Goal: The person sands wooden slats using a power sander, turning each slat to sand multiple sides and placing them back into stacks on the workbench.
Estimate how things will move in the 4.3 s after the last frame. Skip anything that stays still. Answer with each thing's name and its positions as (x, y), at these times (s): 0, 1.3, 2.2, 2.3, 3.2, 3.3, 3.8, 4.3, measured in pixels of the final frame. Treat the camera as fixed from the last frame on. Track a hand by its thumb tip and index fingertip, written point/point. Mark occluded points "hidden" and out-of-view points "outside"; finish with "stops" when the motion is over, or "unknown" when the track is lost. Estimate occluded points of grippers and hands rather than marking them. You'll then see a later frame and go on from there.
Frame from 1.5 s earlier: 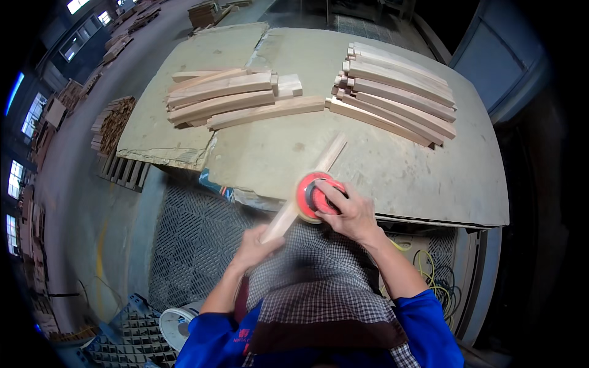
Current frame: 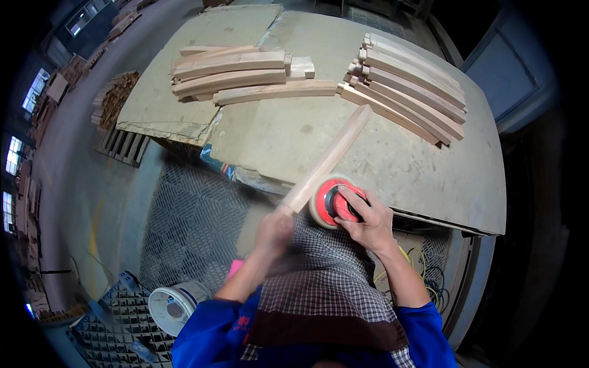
red power sander: (339, 202) (368, 205) (354, 142) (352, 146) (341, 162) (334, 162) (320, 189) (362, 183)
pale wooden slat: (328, 161) (320, 156) (298, 184) (297, 185) (309, 180) (315, 178) (314, 173) (334, 171)
left hand: (283, 212)/(287, 215) (293, 206)/(285, 197) (266, 228)/(267, 229) (267, 228)/(267, 227) (279, 225)/(275, 214) (286, 225)/(279, 214) (285, 220)/(278, 213) (299, 223)/(289, 206)
right hand: (341, 215)/(342, 189) (366, 217)/(382, 186) (356, 155)/(363, 119) (354, 161)/(359, 124) (345, 175)/(348, 138) (339, 170)/(338, 134) (323, 200)/(321, 171) (362, 194)/(376, 159)

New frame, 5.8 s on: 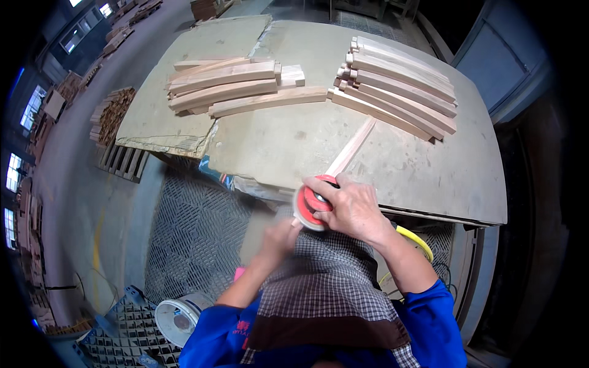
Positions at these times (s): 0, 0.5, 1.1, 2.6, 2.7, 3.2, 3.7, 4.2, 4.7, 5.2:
red power sander: (318, 201) (316, 198) (358, 185) (364, 138) (372, 151) (381, 160) (381, 158) (350, 141) (347, 149) (328, 166)
pale wooden slat: (335, 170) (330, 167) (313, 176) (309, 179) (309, 176) (317, 165) (318, 179) (316, 183) (310, 188) (315, 178)
left hand: (299, 224)/(296, 221) (293, 225)/(293, 227) (269, 233)/(268, 233) (262, 238)/(263, 239) (262, 233)/(266, 236) (289, 196)/(277, 185) (304, 224)/(292, 210) (305, 226)/(290, 212) (304, 222)/(298, 209) (301, 222)/(296, 209)
right hand: (318, 208)/(310, 181) (316, 211)/(305, 186) (352, 200)/(360, 168) (362, 146)/(371, 115) (369, 158)/(378, 127) (379, 168)/(393, 139) (376, 161)/(393, 136) (350, 141)/(347, 114) (350, 160)/(354, 127) (332, 182)/(330, 144)

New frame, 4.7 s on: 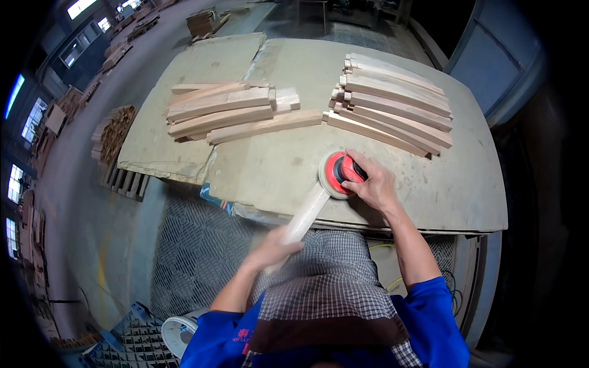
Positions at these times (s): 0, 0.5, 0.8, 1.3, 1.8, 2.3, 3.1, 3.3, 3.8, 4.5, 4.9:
red power sander: (342, 174) (323, 193) (352, 198) (327, 196) (354, 216) (337, 202) (334, 230) (339, 232) (332, 229) (376, 194) (385, 195)
pale wooden slat: (308, 212) (312, 202) (322, 196) (323, 199) (328, 196) (325, 204) (324, 196) (323, 196) (321, 190) (321, 180) (349, 179)
left hand: (303, 245)/(297, 232) (301, 245)/(296, 232) (309, 238)/(298, 224) (304, 246)/(296, 229) (314, 246)/(301, 228) (289, 247)/(297, 256) (289, 244)/(298, 252) (290, 244)/(297, 251) (272, 238)/(281, 246) (298, 216)/(286, 214) (312, 241)/(309, 229)
right hand: (346, 184)/(349, 152) (328, 207)/(325, 171) (353, 208)/(358, 175) (328, 204)/(328, 171) (357, 227)/(363, 197) (335, 210)/(339, 176) (341, 241)/(338, 216) (344, 243)/(345, 215) (327, 241)/(323, 220) (366, 206)/(377, 176) (328, 198)/(342, 174)

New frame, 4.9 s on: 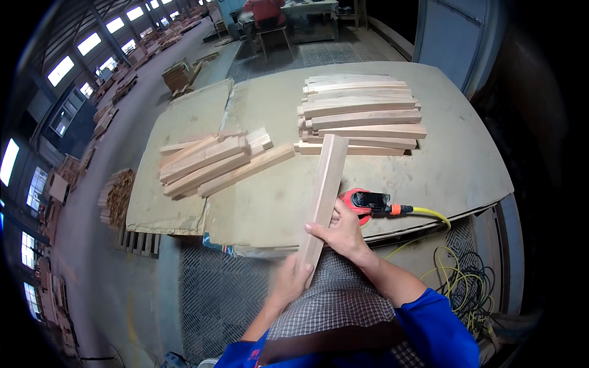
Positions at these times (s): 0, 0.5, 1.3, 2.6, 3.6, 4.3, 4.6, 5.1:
red power sander: (364, 205) (364, 205) (364, 205) (353, 207) (354, 207) (320, 192) (316, 190) (297, 212)
pale wooden slat: (323, 202) (333, 216) (363, 99) (362, 90) stops
pale wooden slat with brown grain: (247, 169) (247, 169) (247, 169) (251, 170) (271, 222) (295, 240) (294, 244) (296, 239)
left hand: (308, 265)/(304, 255) (310, 271)/(308, 261) (284, 250)/(289, 250) (241, 190)/(228, 183) (254, 262)/(243, 259) (288, 284)/(274, 273) (285, 282)/(281, 275) (288, 279)/(277, 268)
right hand: (309, 224)/(320, 198) (347, 169)/(344, 170) (380, 93)/(377, 96) (361, 220)/(372, 190) (349, 220)/(354, 187) (325, 200)/(323, 168) (325, 200)/(321, 169) (306, 220)/(296, 189)

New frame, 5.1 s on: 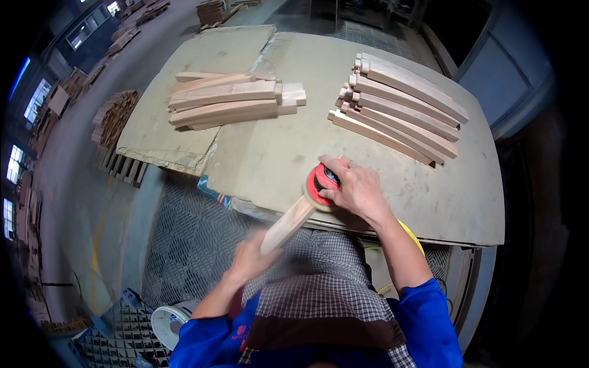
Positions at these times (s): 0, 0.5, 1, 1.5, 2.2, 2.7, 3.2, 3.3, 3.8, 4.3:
red power sander: (326, 185) (342, 198) (334, 194) (330, 223) (320, 229) (336, 225) (336, 190) (331, 179) (341, 174) (311, 188)
pale wooden slat with brown grain: (302, 210) (307, 203) (322, 198) (324, 192) (325, 187) (316, 187) (308, 203) (306, 203) stops
left hand: (281, 251)/(271, 234) (288, 245)/(279, 232) (287, 233)/(285, 234) (290, 231)/(289, 237) (307, 235)/(297, 229) (283, 228)/(286, 229) (280, 254)/(274, 238) (278, 255)/(271, 240) (276, 253)/(275, 238) (276, 249)/(269, 236)
right hand: (323, 194)/(324, 158) (342, 214)/(349, 183) (334, 205)/(337, 173) (332, 242)/(336, 215) (320, 246)/(320, 212) (335, 241)/(343, 210) (336, 198)/(340, 170) (330, 186)/(334, 156) (342, 187)/(346, 154) (311, 199)/(305, 171)

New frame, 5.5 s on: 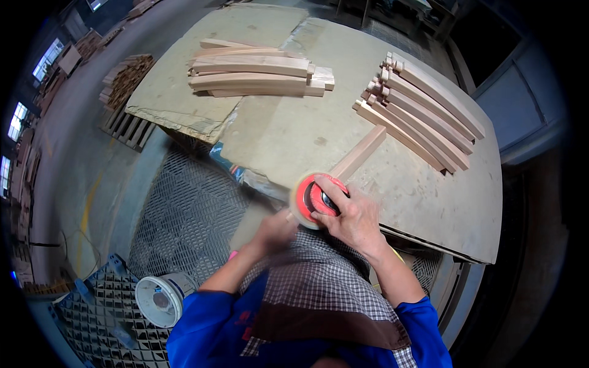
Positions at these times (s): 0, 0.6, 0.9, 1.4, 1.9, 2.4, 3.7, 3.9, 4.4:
red power sander: (320, 200) (356, 221) (375, 197) (370, 147) (345, 166) (341, 178) (336, 205) (326, 201) (352, 198)
pale wooden slat with brown grain: (335, 175) (330, 173) (332, 172) (316, 186) (310, 193) (316, 184) (336, 169) (340, 167) (329, 168)
left hand: (296, 224)/(296, 219) (291, 217)/(277, 189) (295, 218)/(293, 192) (283, 232)/(281, 208) (285, 229)/(282, 209) (287, 226)/(283, 214) (305, 216)/(300, 200) (305, 223)/(301, 207) (301, 223)/(297, 198)
right hand: (321, 211)/(321, 179) (349, 236)/(362, 207) (364, 209)/(384, 177) (366, 154)/(380, 125) (346, 176)/(350, 142) (341, 194)/(348, 161) (336, 218)/(338, 186) (326, 215)/(325, 184) (345, 213)/(354, 182)

